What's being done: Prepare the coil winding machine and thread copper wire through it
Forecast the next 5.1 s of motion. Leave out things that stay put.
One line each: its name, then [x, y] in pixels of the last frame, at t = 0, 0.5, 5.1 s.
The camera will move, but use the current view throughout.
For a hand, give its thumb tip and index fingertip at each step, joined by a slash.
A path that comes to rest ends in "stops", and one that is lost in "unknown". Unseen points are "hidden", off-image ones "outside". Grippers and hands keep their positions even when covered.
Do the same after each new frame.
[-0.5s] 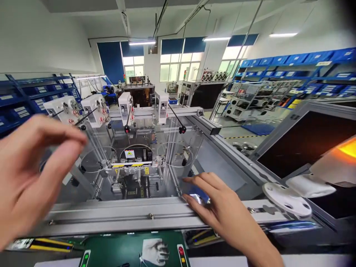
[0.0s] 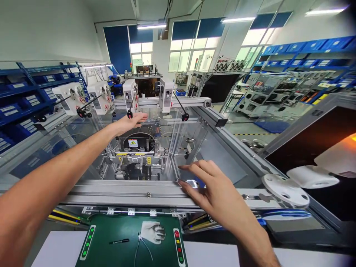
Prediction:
left hand: [144, 114]/[149, 117] [155, 82]/[156, 84] [56, 36]/[65, 45]
right hand: [181, 181]/[179, 171] [183, 179]/[182, 175] [189, 174]/[194, 177]

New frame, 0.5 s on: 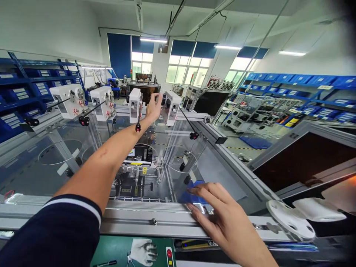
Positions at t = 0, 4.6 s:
left hand: [160, 93]/[160, 95] [63, 32]/[71, 43]
right hand: [190, 202]/[188, 197] [196, 196]/[199, 198]

